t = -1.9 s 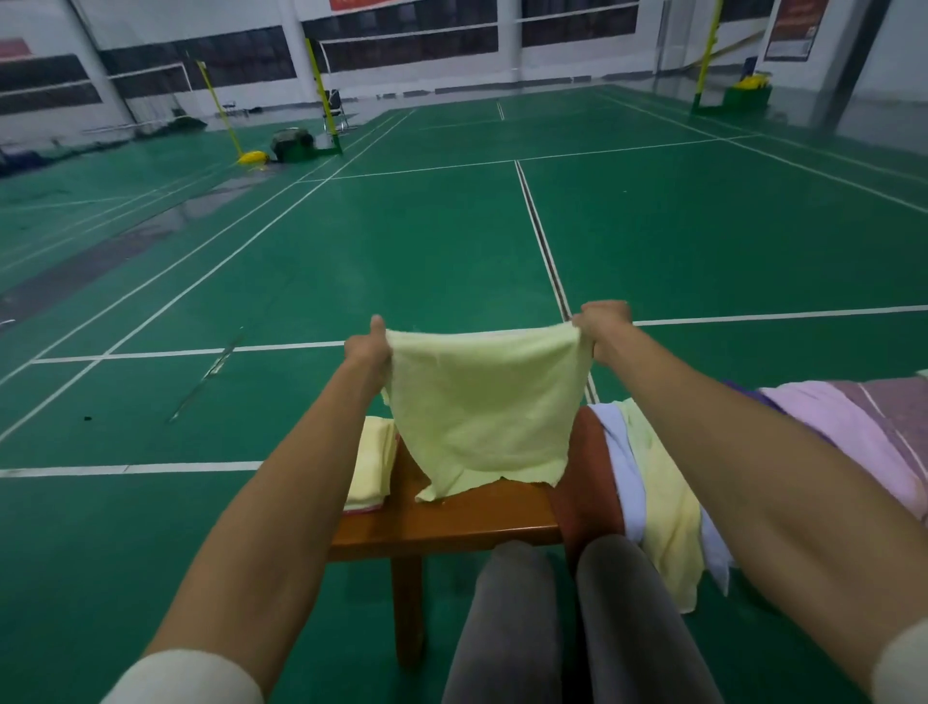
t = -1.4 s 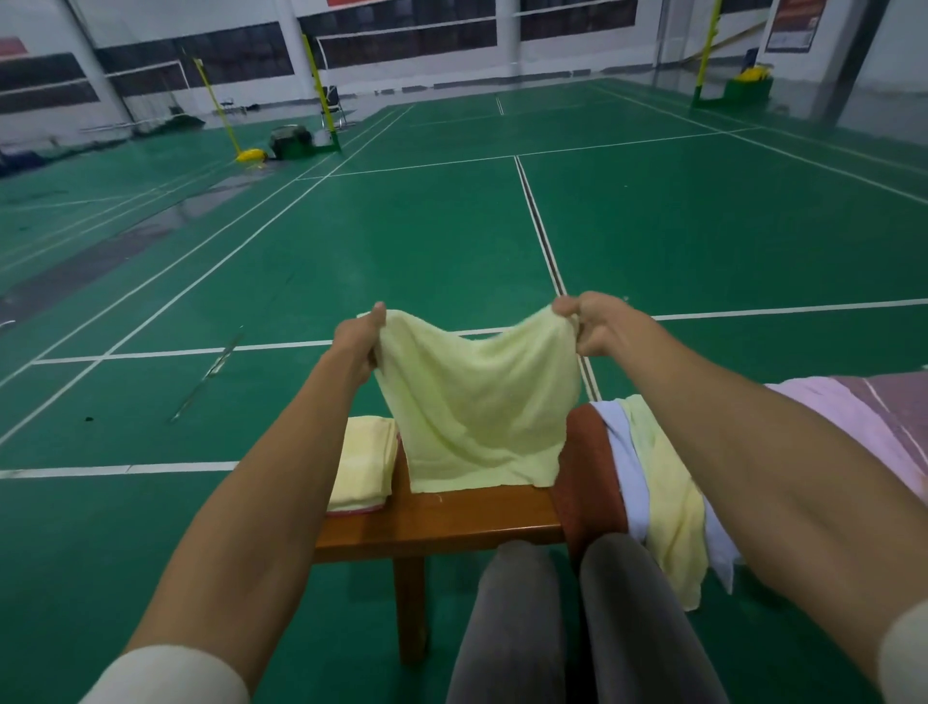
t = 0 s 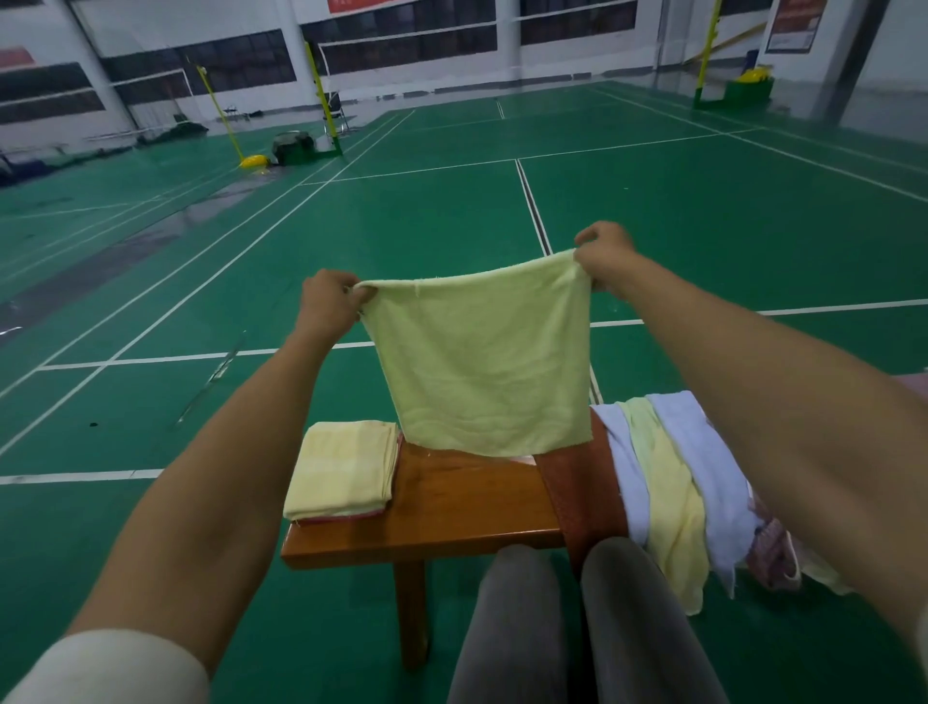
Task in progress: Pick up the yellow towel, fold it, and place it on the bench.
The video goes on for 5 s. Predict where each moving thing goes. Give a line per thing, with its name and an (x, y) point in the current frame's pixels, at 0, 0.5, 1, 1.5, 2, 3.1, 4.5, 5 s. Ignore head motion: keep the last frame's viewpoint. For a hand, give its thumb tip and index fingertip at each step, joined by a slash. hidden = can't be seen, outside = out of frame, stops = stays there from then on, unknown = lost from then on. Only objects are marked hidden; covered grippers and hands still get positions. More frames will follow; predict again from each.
pale yellow-green towel: (486, 360) (465, 350) (481, 363) (478, 352) (468, 366) (486, 471) stops
left hand: (367, 289)/(363, 300) (353, 272)/(347, 275) (362, 310)/(362, 301) (355, 298)/(355, 292) (349, 307)/(356, 310) (375, 447)/(380, 452) (389, 429)/(393, 435) (401, 435)/(402, 434)
right hand: (586, 257)/(577, 248) (573, 268)/(557, 247) (586, 247)/(574, 242) (603, 245)/(584, 249) (580, 275)/(573, 277) (614, 439)/(608, 440) (583, 415)/(584, 413) (573, 422)/(574, 418)

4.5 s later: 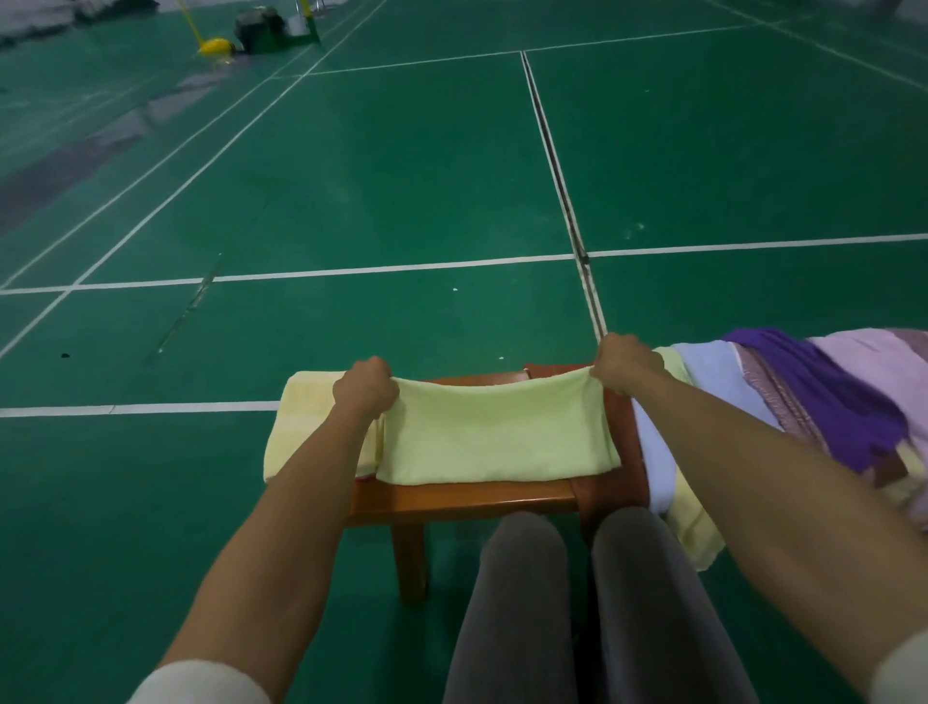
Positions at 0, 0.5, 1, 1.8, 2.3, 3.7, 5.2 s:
pale yellow-green towel: (496, 431) (496, 431) (514, 421) (502, 427) (527, 425) (560, 434) (414, 405)
left hand: (381, 385)/(386, 390) (395, 390)/(396, 388) (430, 417)/(414, 401) (419, 390)/(410, 399) (438, 369)/(430, 378) (576, 378)/(565, 394) (391, 368)/(376, 373)
right hand: (606, 372)/(608, 369) (592, 377)/(593, 372) (434, 444)/(448, 437) (374, 471)/(399, 438) (445, 421)/(448, 418) (608, 450)/(616, 456) (451, 394)/(459, 377)

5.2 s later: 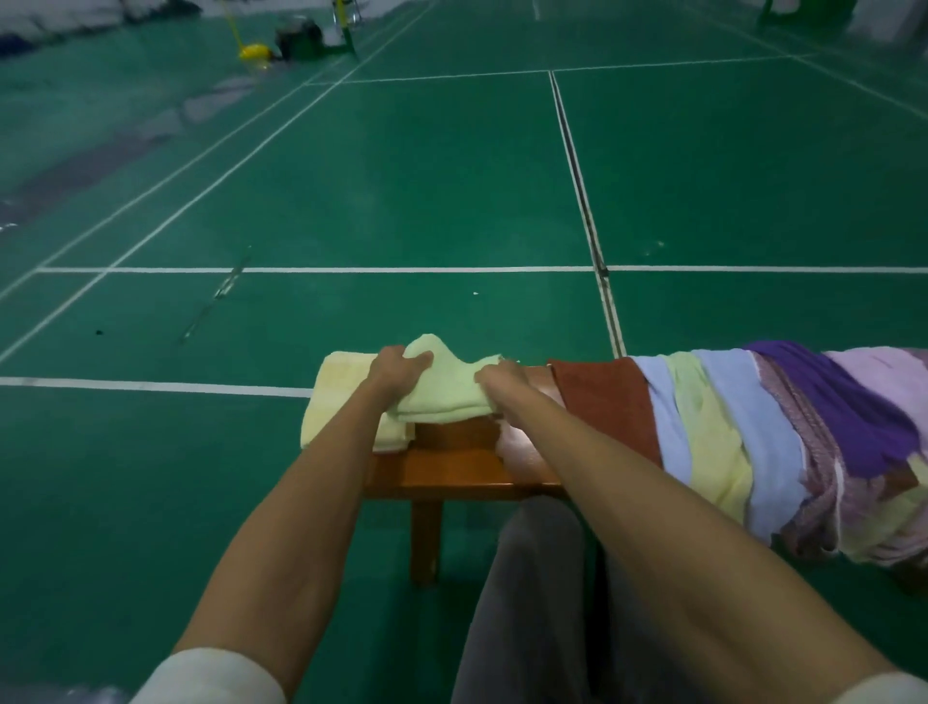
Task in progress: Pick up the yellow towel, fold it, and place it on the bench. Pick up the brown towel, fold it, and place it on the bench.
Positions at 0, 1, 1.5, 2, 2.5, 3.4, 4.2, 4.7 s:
pale yellow-green towel: (447, 386) (367, 392) stops
brown towel: (605, 406) (605, 406) (605, 406) (605, 406) (605, 406) (605, 406) (609, 410) (612, 434)
left hand: (427, 351)/(411, 356) (326, 385)/(310, 385) (337, 386)/(332, 356) (361, 388)/(358, 359) (364, 386)/(363, 359) (470, 366)/(468, 363) (609, 430)/(612, 437) (613, 408)/(614, 408)
right hand: (483, 377)/(489, 364) (409, 414)/(406, 403) (395, 378)/(396, 365) (369, 392)/(390, 358) (372, 393)/(392, 358) (485, 372)/(481, 361) (627, 430)/(623, 423) (632, 418)/(632, 417)

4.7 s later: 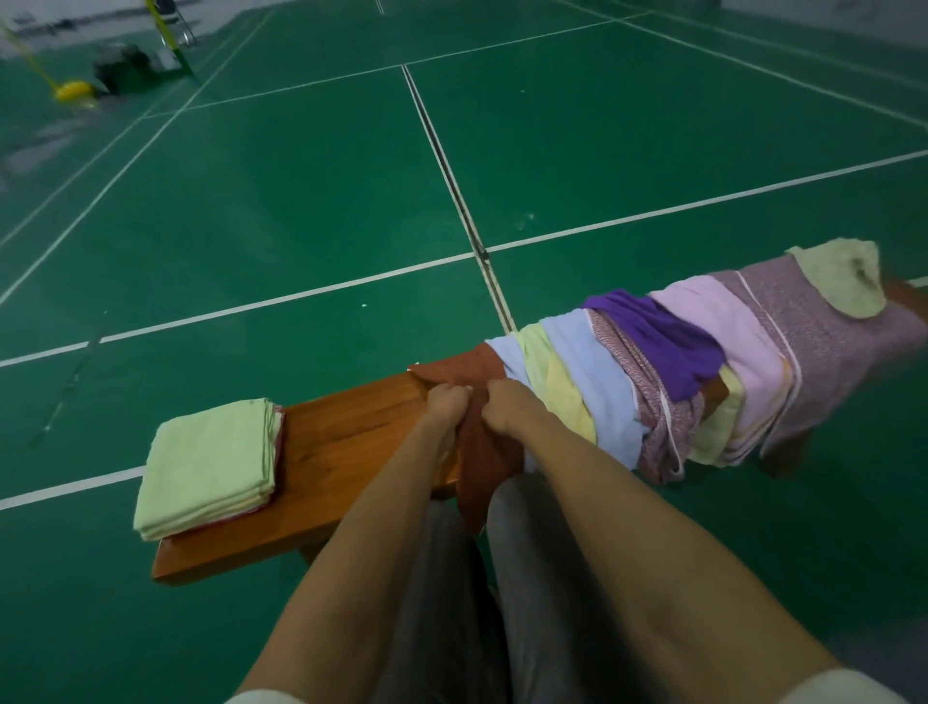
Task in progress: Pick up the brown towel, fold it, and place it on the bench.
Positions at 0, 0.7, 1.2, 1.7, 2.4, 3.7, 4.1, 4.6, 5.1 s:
brown towel: (478, 421) (428, 425) (399, 422) (416, 416) (348, 388) (347, 302) (345, 307) (378, 369) (363, 411)
left hand: (468, 398)/(472, 397) (395, 345)/(409, 371) (340, 348)/(376, 374) (404, 356)/(444, 400) (297, 329)/(295, 328) (232, 277)/(211, 247) (220, 255)/(228, 251) (246, 308)/(247, 315) (257, 354)/(243, 368)
right hand: (485, 403)/(489, 401) (422, 381)/(445, 395) (420, 371)/(420, 397) (391, 367)/(404, 386) (379, 319)/(380, 321) (437, 198)/(424, 160) (436, 201)/(423, 178) (431, 313)/(432, 313) (408, 350)/(430, 362)

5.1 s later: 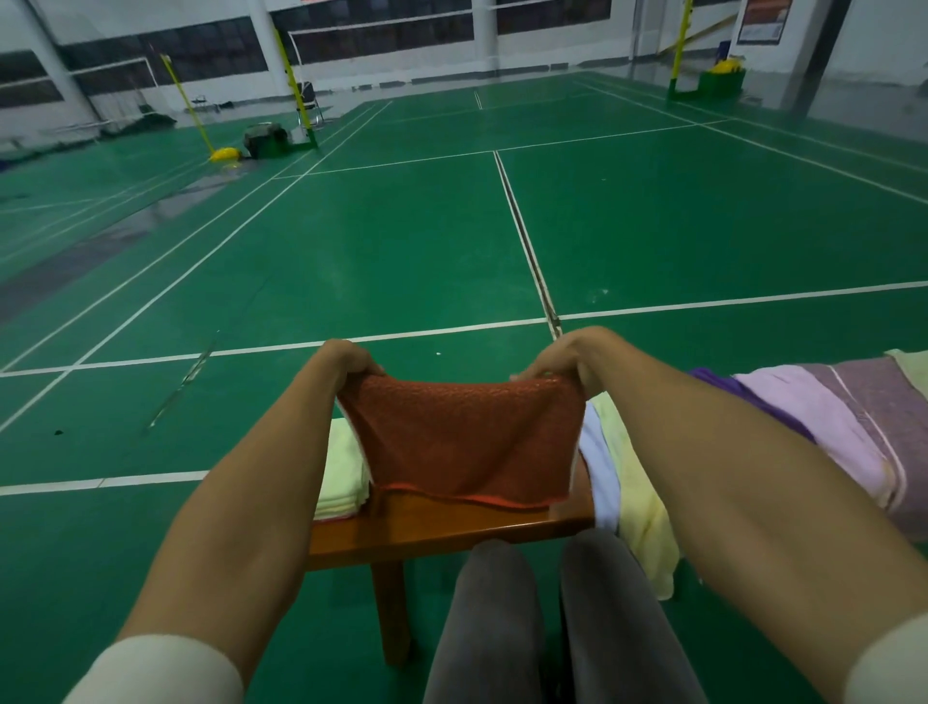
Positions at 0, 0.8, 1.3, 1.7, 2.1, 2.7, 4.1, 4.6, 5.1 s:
brown towel: (467, 438) (468, 353) (464, 327) (471, 359) (464, 357) (451, 351) (474, 358) (464, 327) (484, 463)
left hand: (382, 377)/(371, 387) (355, 316)/(363, 298) (339, 287)/(326, 249) (365, 315)/(370, 295) (357, 304)/(350, 301) (330, 312)/(331, 300) (351, 307)/(355, 305) (352, 301)/(353, 290) (368, 467)/(376, 472)
right hand: (514, 391)/(531, 405) (532, 268)/(550, 257) (554, 243)/(563, 226) (544, 283)/(542, 265) (549, 260)/(575, 249) (533, 256)/(512, 239) (583, 264)/(580, 264) (583, 273)/(569, 258) (610, 476)/(607, 485)

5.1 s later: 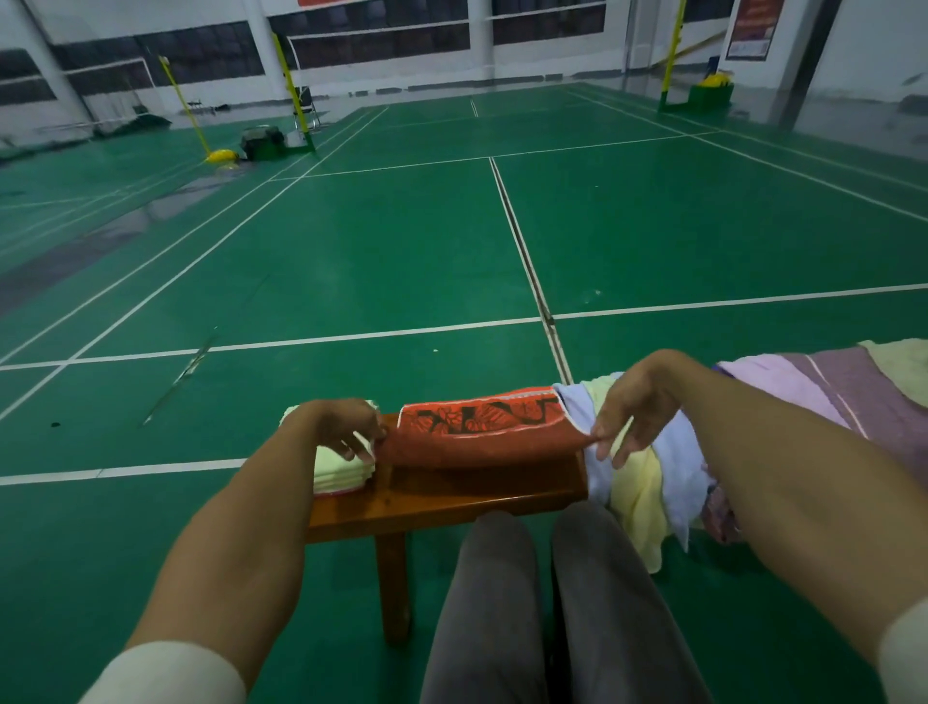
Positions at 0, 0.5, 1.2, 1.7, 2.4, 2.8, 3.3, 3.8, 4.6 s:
brown towel: (486, 433) (489, 454) (487, 435) (486, 431) (477, 438) (492, 429) (518, 418) (519, 425) (531, 433)
left hand: (376, 438)/(383, 443) (389, 431)/(396, 432) (395, 395)/(392, 395) (399, 390)/(394, 392) (433, 416)/(405, 421) (438, 412)/(422, 421) (471, 386)/(460, 392) (528, 382)/(523, 393) (554, 416)/(552, 426)
right hand: (602, 442)/(599, 451) (591, 441)/(585, 440) (573, 388)/(575, 394) (567, 380)/(567, 384) (524, 395)/(529, 391) (410, 445)/(431, 416) (449, 408)/(450, 400) (524, 411)/(528, 408) (552, 427)/(562, 429)

